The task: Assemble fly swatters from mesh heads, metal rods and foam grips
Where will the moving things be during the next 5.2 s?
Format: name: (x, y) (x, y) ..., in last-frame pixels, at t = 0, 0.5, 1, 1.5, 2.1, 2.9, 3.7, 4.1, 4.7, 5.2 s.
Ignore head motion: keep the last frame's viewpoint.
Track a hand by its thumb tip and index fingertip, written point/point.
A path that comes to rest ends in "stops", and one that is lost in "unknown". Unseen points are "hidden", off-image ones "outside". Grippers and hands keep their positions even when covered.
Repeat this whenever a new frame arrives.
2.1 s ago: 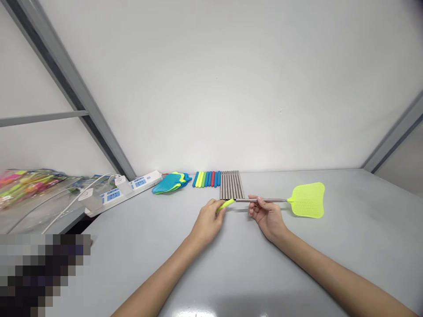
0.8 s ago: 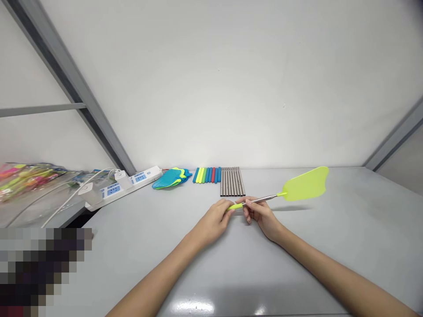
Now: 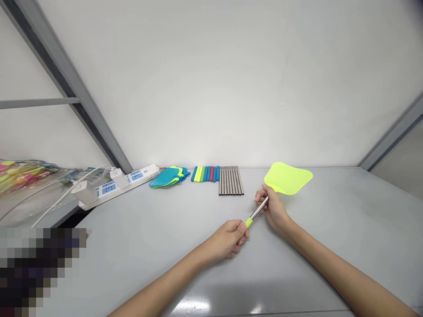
neon yellow mesh swatter head with metal rod: (286, 180) (280, 180) (283, 183) (280, 190) (304, 189) (298, 195) (294, 194) (294, 186) (297, 186) (295, 182)
neon yellow foam grip: (241, 232) (243, 229) (248, 239) (247, 243) (246, 223) (249, 239) (240, 224) (257, 245) (245, 231) (249, 240)
left hand: (248, 222)/(249, 238) (252, 223)/(247, 234) (253, 228)/(253, 244) (252, 229)/(253, 243) (249, 226)/(248, 237) (255, 232)/(248, 246) (252, 224)/(247, 233) (264, 228)/(261, 253) (258, 223)/(253, 240) (258, 232)/(257, 242)
right hand: (265, 185)/(259, 201) (264, 183)/(267, 190) (267, 189)/(277, 204) (266, 194)/(274, 211) (277, 187)/(283, 204) (273, 196)/(280, 215) (270, 189)/(280, 205) (275, 190)/(284, 211) (273, 188)/(281, 208) (273, 185)/(281, 207)

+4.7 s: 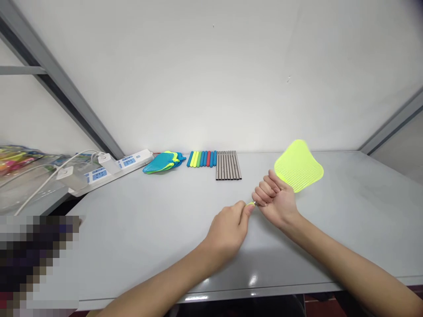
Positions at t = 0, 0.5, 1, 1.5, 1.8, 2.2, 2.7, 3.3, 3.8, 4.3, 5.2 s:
neon yellow mesh swatter head with metal rod: (296, 169) (295, 165) (283, 171) (275, 171) (288, 167) (294, 178) (297, 182) (296, 172) (307, 169) (285, 161) (205, 168)
neon yellow foam grip: (241, 214) (245, 223) (251, 236) (246, 232) (245, 216) (244, 232) (246, 236) (246, 221) (253, 199) (256, 209) (267, 233)
left hand: (254, 206)/(249, 222) (254, 215)/(252, 224) (259, 210)/(261, 231) (256, 207)/(261, 225) (249, 207)/(249, 224) (251, 219)/(246, 239) (253, 216)/(251, 243) (249, 210)/(254, 231) (239, 199)/(237, 222) (250, 214)/(252, 236) (256, 216)/(255, 214)
right hand: (271, 172)/(278, 191) (271, 169)/(278, 190) (268, 174)/(278, 194) (262, 176)/(273, 193) (267, 171)/(278, 189) (272, 181)/(281, 203) (274, 184)/(282, 208) (272, 174)/(283, 194) (284, 166)/(294, 182) (271, 165)/(281, 176) (247, 181)/(233, 193)

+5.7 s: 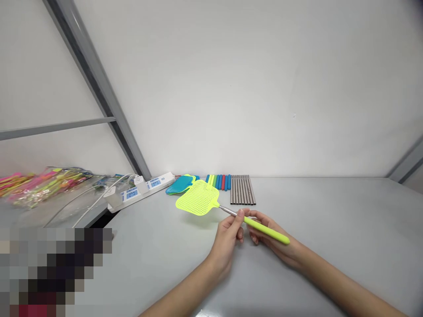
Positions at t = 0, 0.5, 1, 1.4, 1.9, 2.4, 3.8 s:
neon yellow mesh swatter head with metal rod: (200, 199) (203, 197) (199, 212) (202, 211) (216, 214) (217, 235) (219, 229)
neon yellow foam grip: (266, 231) (269, 232) (268, 214) (275, 213) (297, 236) (300, 228) (302, 235)
left hand: (242, 213)/(252, 216) (245, 214)/(246, 205) (236, 209)/(241, 200) (230, 208)/(236, 196) (249, 219)/(242, 202) (262, 236)/(265, 228) (251, 222)/(256, 251)
right hand: (251, 225)/(244, 216) (251, 229)/(243, 211) (260, 213)/(249, 208) (264, 211)/(253, 207) (255, 225)/(253, 228) (261, 221)/(267, 246) (252, 224)/(262, 246)

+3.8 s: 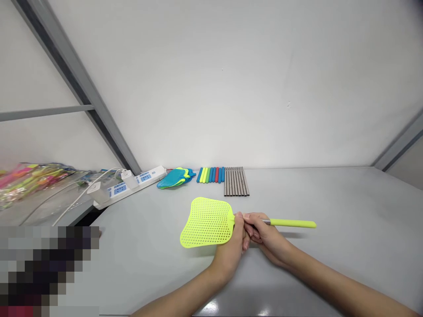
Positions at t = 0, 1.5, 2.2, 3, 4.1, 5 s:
neon yellow foam grip: (293, 224) (303, 230) (303, 228) (303, 223) (304, 218) (300, 220)

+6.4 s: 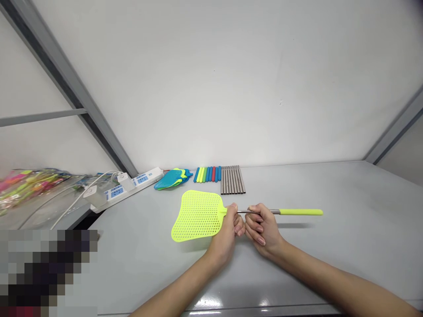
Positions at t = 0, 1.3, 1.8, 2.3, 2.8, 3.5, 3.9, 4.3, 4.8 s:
neon yellow mesh swatter head with metal rod: (202, 215) (199, 219) (202, 212) (203, 211) (208, 204) (209, 200) (210, 201) (210, 198) (208, 188)
neon yellow foam grip: (301, 212) (290, 214) (292, 214) (291, 217) (289, 210) (286, 203) (281, 195) (284, 197) (283, 194)
left hand: (237, 203)/(233, 222) (231, 206)/(232, 231) (231, 203)/(234, 225) (231, 202)/(233, 222) (224, 202)/(231, 221) (227, 199)/(233, 216) (231, 198)/(236, 212) (230, 196)/(237, 207) (225, 187)/(230, 197)
right hand: (251, 207)/(262, 223) (246, 211)/(255, 231) (245, 208)/(253, 228) (244, 210)/(250, 230) (247, 203)/(256, 218) (246, 201)/(254, 213) (247, 196)/(255, 207) (249, 195)/(255, 206) (244, 190)/(252, 202)

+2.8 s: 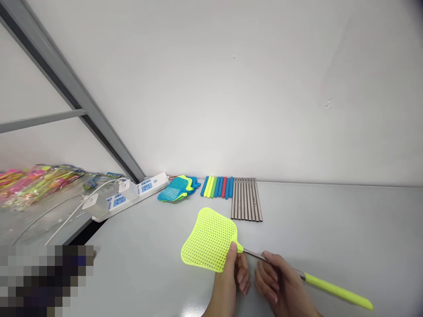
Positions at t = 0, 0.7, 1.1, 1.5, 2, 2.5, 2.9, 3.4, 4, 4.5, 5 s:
neon yellow mesh swatter head with metal rod: (213, 241) (216, 233) (216, 236) (217, 233) (216, 219) (208, 212) (202, 217) (201, 220) (200, 220) (202, 217) (200, 215)
neon yellow foam grip: (338, 291) (331, 273) (323, 255) (327, 258) (326, 257) (300, 226) (294, 226) (295, 226) (294, 225) (299, 223) (299, 222)
left hand: (234, 242)/(243, 273) (239, 236)/(246, 263) (244, 237)/(250, 260) (243, 234)/(252, 250) (237, 219)/(244, 233) (232, 210)/(239, 224) (241, 212)/(241, 237) (242, 213)/(247, 239) (240, 215)/(243, 238) (243, 213)/(235, 232) (240, 211)/(229, 228)
right hand: (267, 251)/(279, 281) (266, 244)/(275, 270) (267, 239)/(278, 261) (269, 238)/(279, 259) (264, 229)/(274, 252) (251, 211)/(260, 231) (247, 215)/(254, 235) (245, 215)/(247, 238) (244, 216)/(247, 237) (250, 216)/(264, 229) (254, 215)/(267, 228)

